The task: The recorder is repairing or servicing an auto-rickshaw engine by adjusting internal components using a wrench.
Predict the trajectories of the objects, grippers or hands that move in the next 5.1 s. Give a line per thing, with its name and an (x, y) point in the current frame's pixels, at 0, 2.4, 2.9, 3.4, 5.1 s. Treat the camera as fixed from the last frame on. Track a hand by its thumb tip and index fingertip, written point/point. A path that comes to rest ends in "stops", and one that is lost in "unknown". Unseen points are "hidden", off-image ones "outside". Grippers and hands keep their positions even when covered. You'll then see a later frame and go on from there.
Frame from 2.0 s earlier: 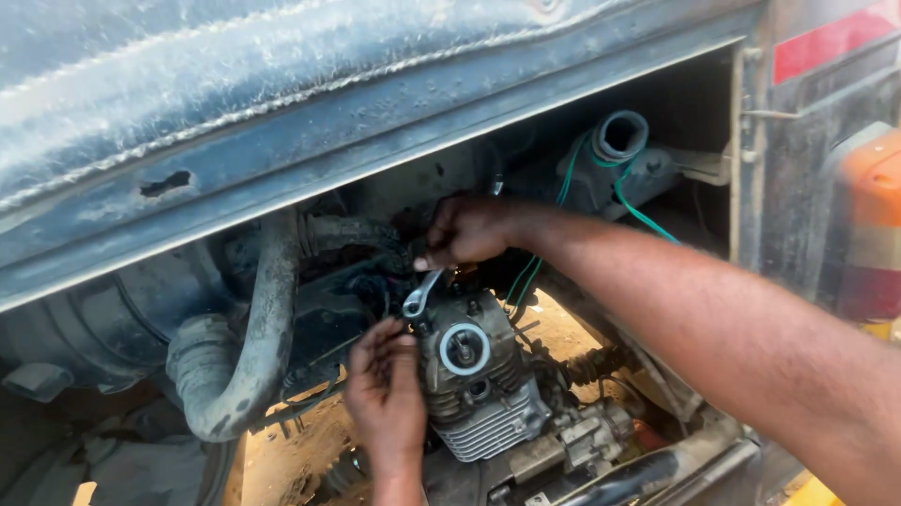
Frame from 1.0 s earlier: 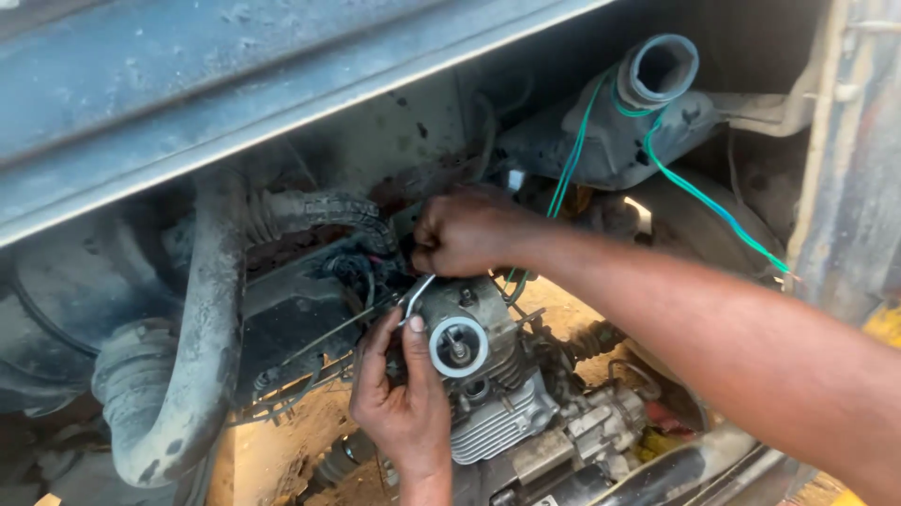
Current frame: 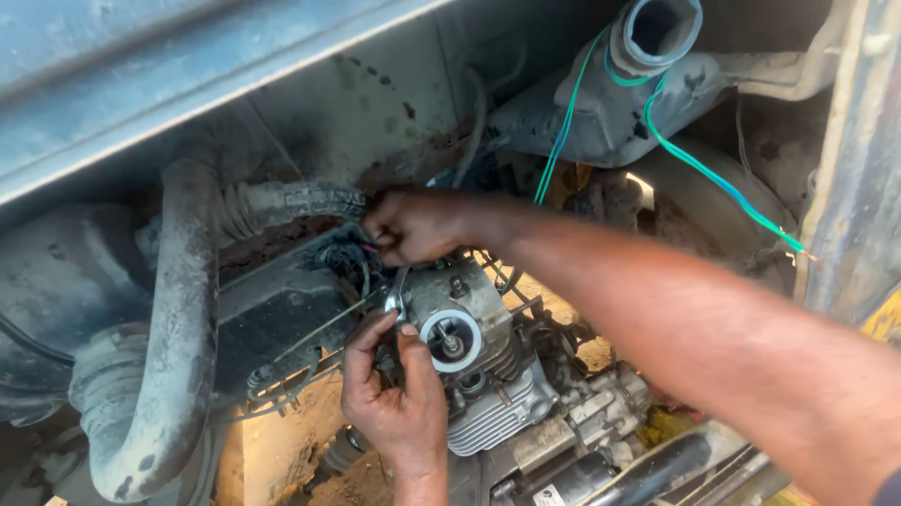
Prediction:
silver ring wrench: (403, 275) (481, 259) (477, 254) (494, 251) (476, 282)

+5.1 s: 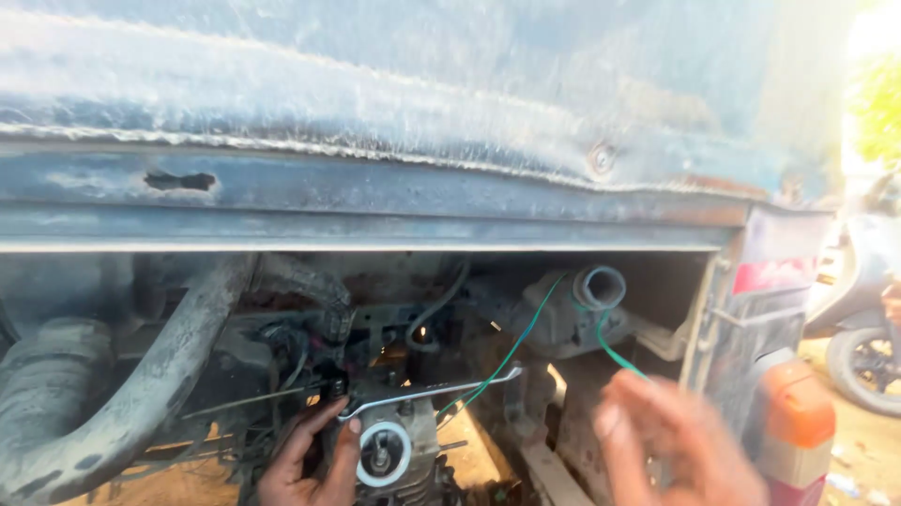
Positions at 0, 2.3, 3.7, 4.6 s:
silver ring wrench: (434, 391) (430, 382) (466, 371) (476, 394)
green electrical wire: (542, 306) (481, 504) (479, 492) (479, 492)
left hand: (351, 424)/(342, 399) (349, 413)/(344, 390) (388, 376)/(401, 367) (376, 391)/(397, 366)
right hand: (618, 413)/(632, 381) outside (507, 387)/(494, 383) (525, 355)/(495, 392)

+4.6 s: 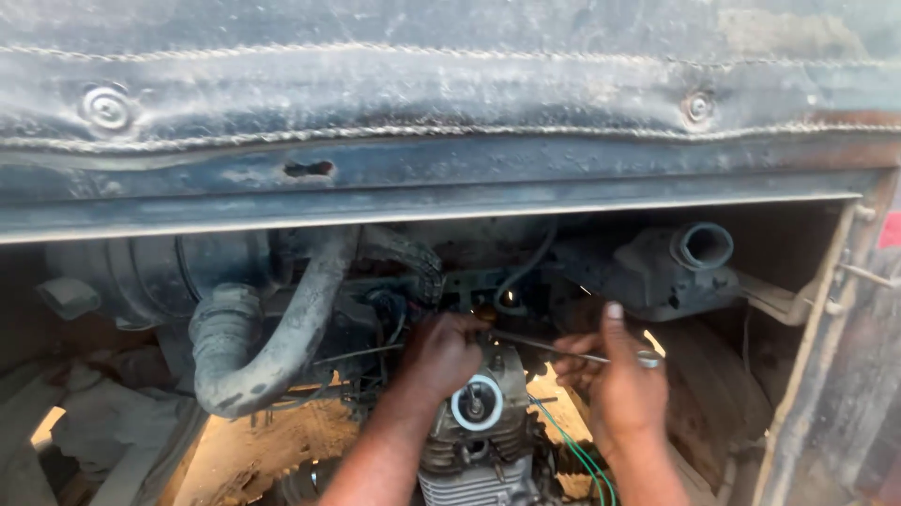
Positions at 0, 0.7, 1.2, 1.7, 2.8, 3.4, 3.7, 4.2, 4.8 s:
silver ring wrench: (566, 350) (536, 339) (473, 373) (552, 333) (552, 328) (547, 343) (461, 361) (554, 340) (456, 327)
left hand: (468, 344)/(487, 322) (460, 336)/(478, 321) (457, 329)/(474, 317) (455, 330)/(472, 321) (452, 339)/(471, 324) (456, 338)/(467, 332) (454, 330)/(474, 322) (458, 327)/(473, 322) (453, 320)/(469, 315)
right hand: (617, 313)/(585, 349) (585, 321)/(562, 359) (462, 358)/(462, 387) (603, 305)/(607, 349) (606, 301)/(614, 338) (632, 309)/(631, 359) (396, 371)/(417, 402) (647, 303)/(646, 355) (418, 362)/(428, 381)

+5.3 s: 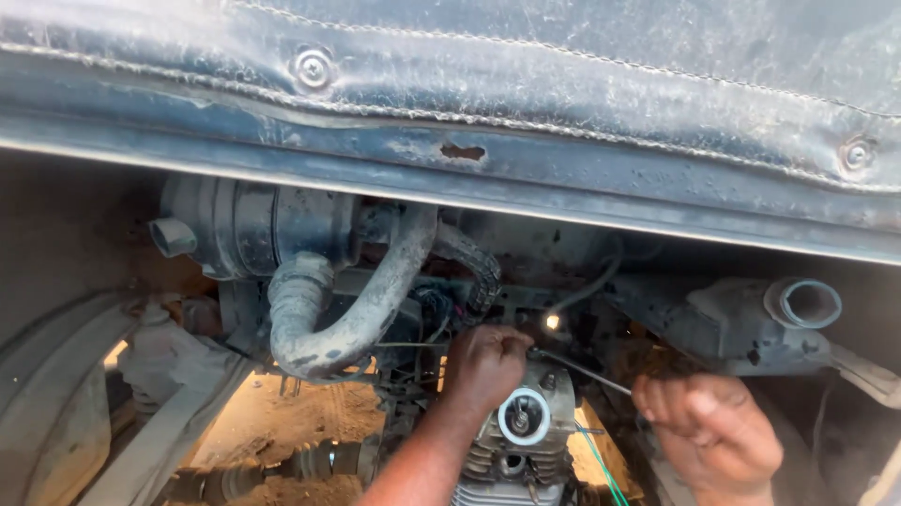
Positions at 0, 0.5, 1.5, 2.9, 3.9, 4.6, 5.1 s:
silver ring wrench: (611, 384) (604, 363) (591, 326) (555, 371) (538, 325) (566, 384) (531, 327)
left hand: (517, 342)/(531, 345) (515, 331)/(525, 334) (493, 363)/(488, 343) (484, 342)/(485, 329) (487, 365)/(492, 334) (490, 355)/(493, 338) (477, 363)/(495, 341)
right hand: (717, 392)/(719, 436) (477, 373)/(475, 365) (714, 256)/(694, 307) (617, 401)/(635, 419) (581, 284)/(583, 295) (681, 405)/(678, 441) (582, 270)/(578, 280)

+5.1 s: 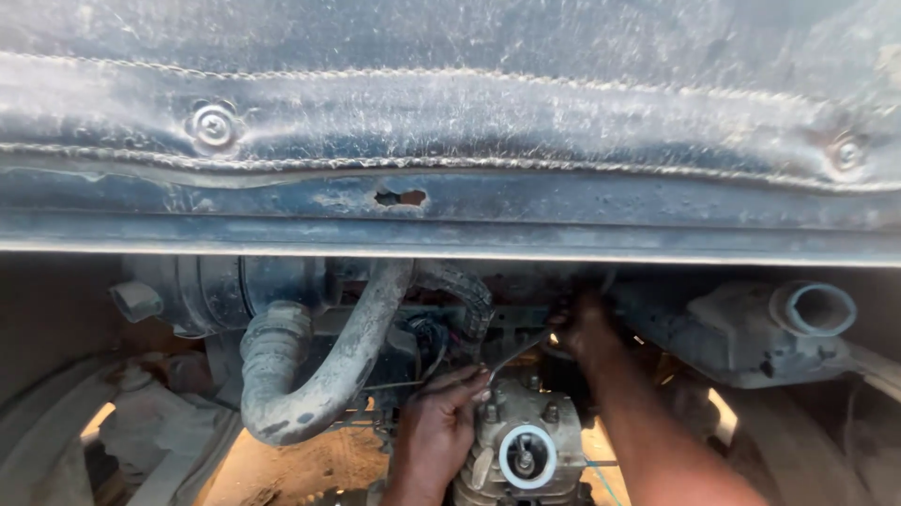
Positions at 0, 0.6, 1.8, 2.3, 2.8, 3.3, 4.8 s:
silver ring wrench: (527, 347) (532, 345) (676, 415) (669, 411) (654, 418) hidden (523, 437)
left hand: (468, 395)/(486, 370) (473, 375)/(479, 359) (565, 407)/(549, 374) (551, 409)/(549, 361) (562, 431)/(550, 398) (578, 449)/(564, 377) (558, 401)/(553, 356)
right hand: (579, 279)/(575, 289) (592, 295)/(587, 308) (834, 427)/(815, 469) (831, 423)/(819, 463) (769, 400)/(760, 416) outside unknown

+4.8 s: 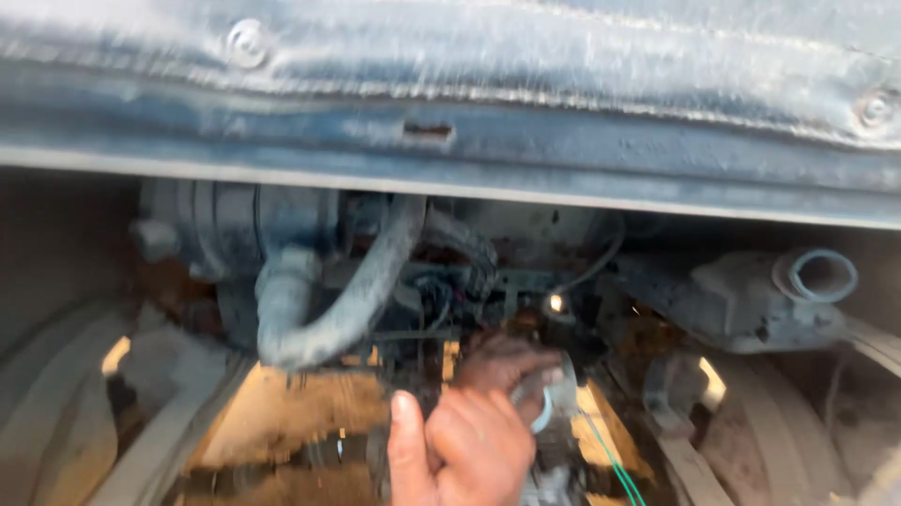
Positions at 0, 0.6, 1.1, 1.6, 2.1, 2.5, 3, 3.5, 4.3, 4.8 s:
silver ring wrench: (529, 388) (655, 363) (652, 381) (629, 384) (657, 355) (637, 359) (631, 390) (657, 386) (631, 351) (641, 362)
left hand: (565, 353)/(561, 310) (537, 367)/(543, 326) (550, 375)/(556, 315) (556, 350)/(551, 335) (567, 380)/(554, 328) (561, 396)/(543, 335) (561, 409)/(541, 335) (547, 368)/(542, 340) (554, 388)/(536, 350) (558, 384)/(534, 345)

